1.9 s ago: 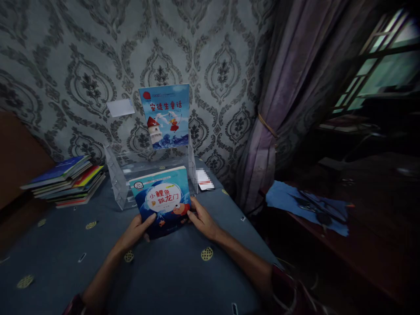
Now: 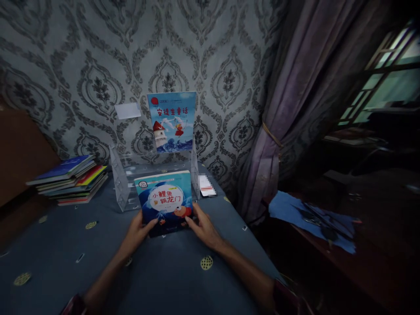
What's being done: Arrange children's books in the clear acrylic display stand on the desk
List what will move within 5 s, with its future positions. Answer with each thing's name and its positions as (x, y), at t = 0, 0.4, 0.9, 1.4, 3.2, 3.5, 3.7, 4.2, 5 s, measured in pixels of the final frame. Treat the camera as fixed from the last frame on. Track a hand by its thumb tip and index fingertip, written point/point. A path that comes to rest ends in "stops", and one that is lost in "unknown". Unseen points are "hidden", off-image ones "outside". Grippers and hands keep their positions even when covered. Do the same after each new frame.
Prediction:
blue children's books with carp cover: (165, 203) (167, 195) (172, 184) (174, 193) hidden (176, 134) (176, 136) (177, 142) (176, 140)
left hand: (158, 217)/(155, 207) (159, 206)/(156, 199) (163, 194)/(160, 191) (164, 202)/(162, 200) unknown
right hand: (185, 217)/(183, 203) (189, 205)/(186, 198) (191, 190)/(188, 185) (192, 198)/(190, 195) unknown

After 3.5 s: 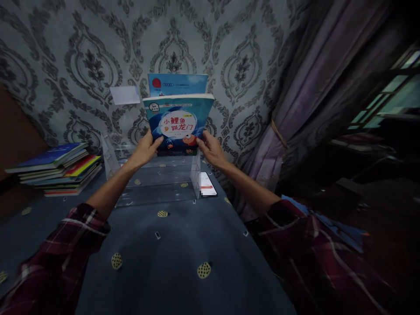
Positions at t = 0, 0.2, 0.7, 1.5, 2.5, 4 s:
blue children's books with carp cover: (178, 125) (178, 128) (178, 134) (178, 132) (178, 134) (179, 137)
left hand: (163, 137)/(161, 129) (162, 139)/(159, 131) (161, 142)/(154, 138) (159, 143)/(155, 141) (158, 143)/(154, 143) (157, 146)/(156, 145)

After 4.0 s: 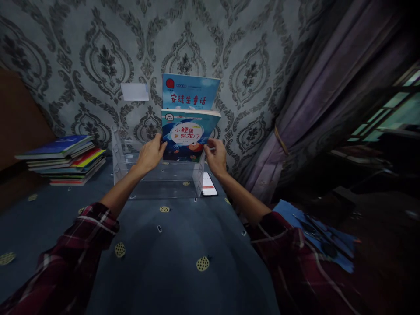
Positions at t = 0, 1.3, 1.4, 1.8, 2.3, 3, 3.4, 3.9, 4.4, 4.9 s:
left hand: (165, 143)/(164, 142) (164, 135)/(165, 142) (164, 135)/(165, 142) (164, 137)/(165, 142) (165, 139)/(166, 143) (136, 148)/(138, 148) (71, 153)/(63, 147) (52, 159)/(60, 149) (58, 161)/(69, 148) (49, 156)/(57, 153)
right hand: (203, 145)/(204, 140) (204, 140)/(202, 139) (204, 140)/(202, 138) (204, 141)/(203, 140) (204, 143)/(204, 142) (203, 158)/(201, 152) (179, 207)/(172, 205) (176, 219)/(170, 221) stops

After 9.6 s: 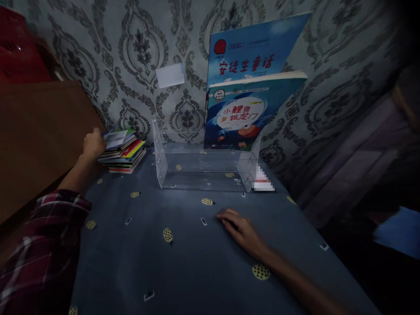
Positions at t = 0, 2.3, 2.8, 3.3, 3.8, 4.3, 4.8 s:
thin white booklet: hidden hidden (104, 140) (114, 156) (126, 174) (144, 210) (151, 212)

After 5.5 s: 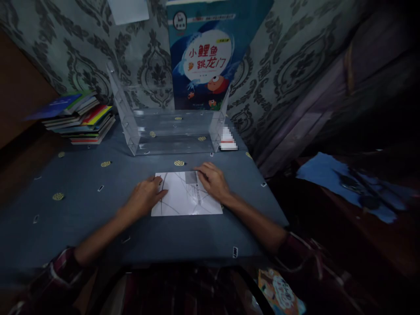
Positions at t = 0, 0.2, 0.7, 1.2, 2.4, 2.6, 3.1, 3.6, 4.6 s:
thin white booklet: (186, 192) (186, 193) (185, 193) (185, 192) (182, 189) (178, 186) stops
left hand: (164, 189)/(162, 187) (176, 189)/(177, 184) (182, 188)/(182, 180) (180, 189)/(181, 183) (173, 187)/(170, 181) (170, 183)/(169, 179) (193, 185)/(204, 183) (189, 190)/(205, 191) (174, 176)/(182, 175)
right hand: (198, 172)/(188, 171) (189, 182)/(178, 176) (185, 187)/(174, 176) (189, 187)/(181, 179) (204, 208)/(199, 185) (201, 202)/(195, 180) (202, 164)/(194, 158) (200, 171)/(192, 163) (171, 226)/(160, 215)

